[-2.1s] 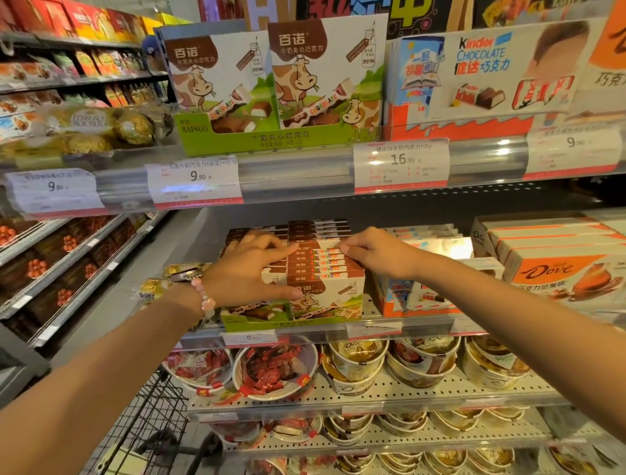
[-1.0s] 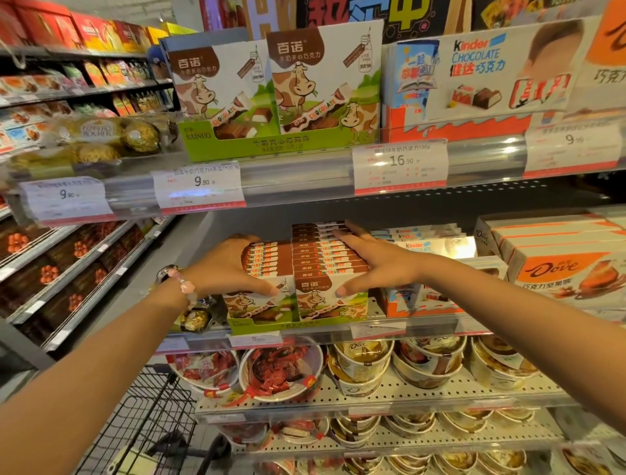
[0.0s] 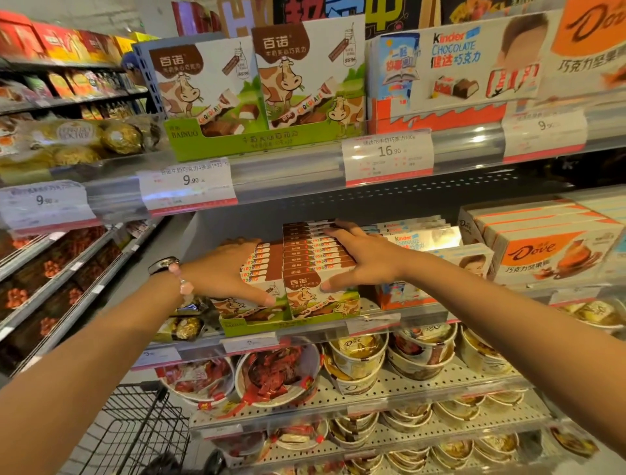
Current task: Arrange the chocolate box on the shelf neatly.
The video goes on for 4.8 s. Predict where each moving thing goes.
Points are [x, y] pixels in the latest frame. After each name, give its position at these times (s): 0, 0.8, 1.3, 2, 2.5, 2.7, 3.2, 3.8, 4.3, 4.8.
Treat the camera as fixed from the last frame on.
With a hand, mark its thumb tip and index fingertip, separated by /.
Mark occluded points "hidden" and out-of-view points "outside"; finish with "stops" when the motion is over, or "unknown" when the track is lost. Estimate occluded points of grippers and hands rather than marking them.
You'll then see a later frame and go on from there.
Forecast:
row of brown and white Bainuo chocolate boxes: [254, 282] [215, 281] stops
row of brown and white Bainuo chocolate boxes: [318, 274] [305, 253] stops
row of Kinder chocolate boxes: [430, 257] [430, 257] [437, 260] [445, 255] [435, 257] [435, 257] [436, 257] [433, 258] [429, 258] [434, 257]
left hand: [284, 307]/[281, 265] [417, 287]/[390, 229] [396, 269]/[387, 241] [418, 273]/[409, 245] [420, 272]/[404, 250] [414, 274]/[398, 237] [414, 277]/[402, 243] [416, 279]/[402, 246] [413, 278]/[401, 245] [410, 281]/[399, 240]
right hand: [320, 288]/[319, 231] [450, 275]/[415, 210] [457, 278]/[419, 229] [457, 266]/[437, 245] [434, 228]/[420, 217] [432, 220]/[420, 216] [464, 270]/[428, 227] [463, 273]/[425, 229] [460, 272]/[424, 228] [470, 259]/[436, 205]

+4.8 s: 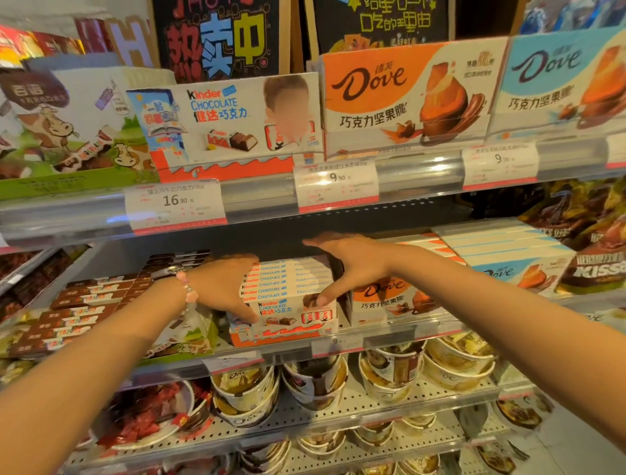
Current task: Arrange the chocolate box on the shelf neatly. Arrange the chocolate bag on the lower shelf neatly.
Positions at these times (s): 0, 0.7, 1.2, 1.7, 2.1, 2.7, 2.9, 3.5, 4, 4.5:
row of Kinder chocolate boxes: [286, 294] [270, 294] [270, 294] [270, 294] [270, 294] [270, 294] [270, 294] hidden hidden hidden
row of blue Dove chocolate boxes: [509, 262] [510, 268] [508, 269] [501, 267] [496, 268] [496, 269] [481, 270] stops
white Dove chocolate bag: hidden [527, 347] [527, 347] [527, 347] [527, 347] [527, 347] [527, 347] [527, 347] [536, 343] [545, 342]
left hand: [263, 319]/[267, 273] [417, 281]/[397, 238] [413, 284]/[400, 245] [410, 282]/[396, 241] [408, 277]/[396, 242] [419, 274]/[408, 242] [447, 279]/[440, 254] [566, 378]/[544, 354] [538, 341]/[518, 327] [531, 330]/[540, 340]
right hand: [315, 297]/[301, 238] [482, 281]/[448, 233] [485, 276]/[454, 230] [483, 276]/[453, 230] [483, 275]/[453, 230] [480, 274]/[467, 244] [516, 281]/[505, 252] outside [597, 339]/[607, 324] [597, 332]/[593, 327]

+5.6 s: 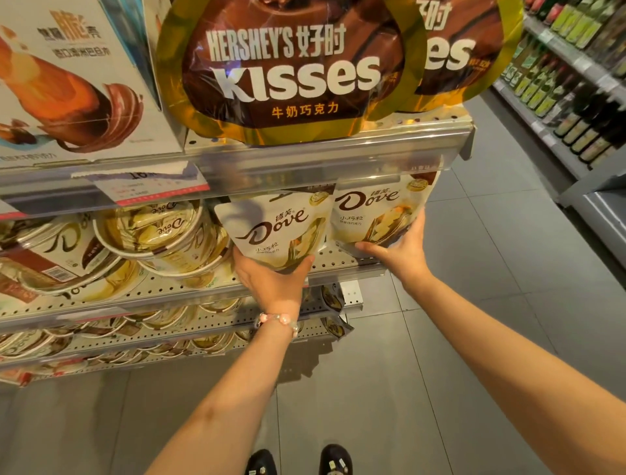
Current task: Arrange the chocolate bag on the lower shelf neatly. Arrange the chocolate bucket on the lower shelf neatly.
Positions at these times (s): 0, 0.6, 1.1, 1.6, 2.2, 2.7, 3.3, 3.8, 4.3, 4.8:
white Dove chocolate bag: [379, 211] [379, 212] [373, 210] stops
cream and gold Dove chocolate tub: [191, 272] [191, 272] [191, 272] [191, 272] [191, 272] [191, 272] [191, 272] [190, 269] [185, 268] [176, 271]
left hand: [316, 254]/[242, 241] [316, 252]/[238, 251] [306, 252]/[239, 241] [305, 255]/[242, 245] [301, 260]/[238, 253] [188, 283]/[134, 282] [47, 284]/[20, 280] [35, 279]/[22, 269] [29, 278]/[14, 270] [80, 285]/[24, 273]
right hand: [353, 243]/[406, 203] [338, 242]/[413, 220] [337, 244]/[391, 216] [340, 246]/[386, 222] [351, 244]/[410, 218] [257, 274]/[274, 249] [208, 254]/[215, 262] [215, 257]/[224, 251] [208, 259]/[233, 247] [165, 277]/[223, 247]

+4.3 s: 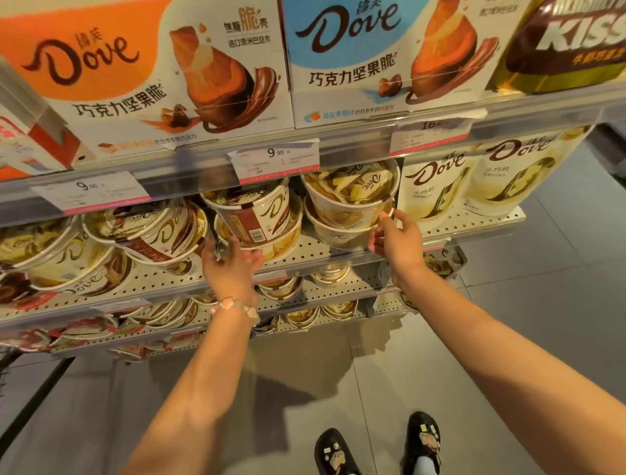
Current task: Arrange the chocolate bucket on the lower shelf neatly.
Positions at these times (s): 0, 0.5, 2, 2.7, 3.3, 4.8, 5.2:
left hand: [237, 240]/[213, 236] [277, 245]/[222, 238] [265, 252]/[224, 232] [278, 225]/[215, 208] [271, 234]/[214, 204] [281, 238]/[225, 237] [274, 241]/[225, 237]
right hand: [381, 218]/[391, 209] [349, 234]/[390, 208] [367, 225]/[386, 200] [328, 216]/[385, 183] [334, 224]/[385, 184] [373, 224]/[405, 211] [384, 215]/[379, 202]

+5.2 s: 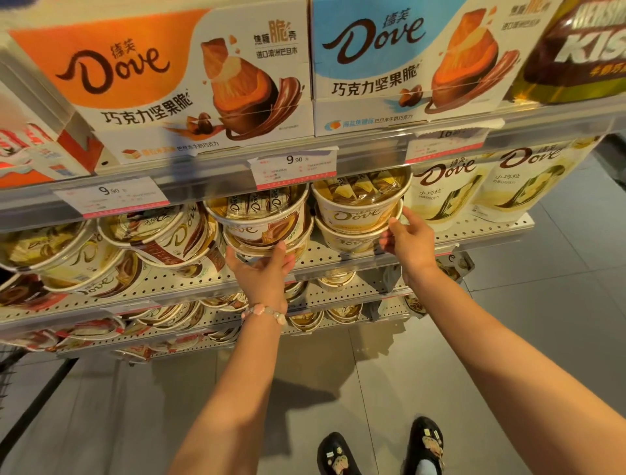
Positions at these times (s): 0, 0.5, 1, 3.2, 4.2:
Dove tub of assorted chocolates: [156, 233] [156, 233] [156, 233] [179, 234] [178, 231]
white and yellow Dove chocolate tub: [56, 253] [56, 253] [56, 253] [74, 249] [66, 251]
white and brown Dove chocolate tub: [103, 281] [103, 281] [103, 281] [95, 283] [90, 287]
left hand: [284, 246]/[235, 241] [282, 246]/[235, 238] [227, 278]/[202, 265] [124, 278]/[64, 277] [123, 282]/[65, 277]
right hand: [393, 221]/[389, 208] [391, 218]/[390, 204] [323, 260]/[342, 238] [175, 294]/[236, 254] [159, 277]/[226, 240]

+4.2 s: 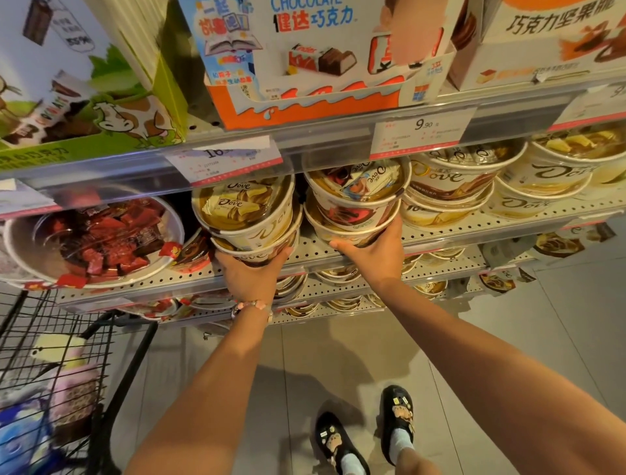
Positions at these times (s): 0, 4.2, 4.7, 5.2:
white and brown Dove chocolate tub: [350, 230] [329, 240] stops
white and brown Dove chocolate tub: [256, 250] [289, 240] stops
right hand: [331, 240]/[386, 204] [319, 218]/[403, 188] stops

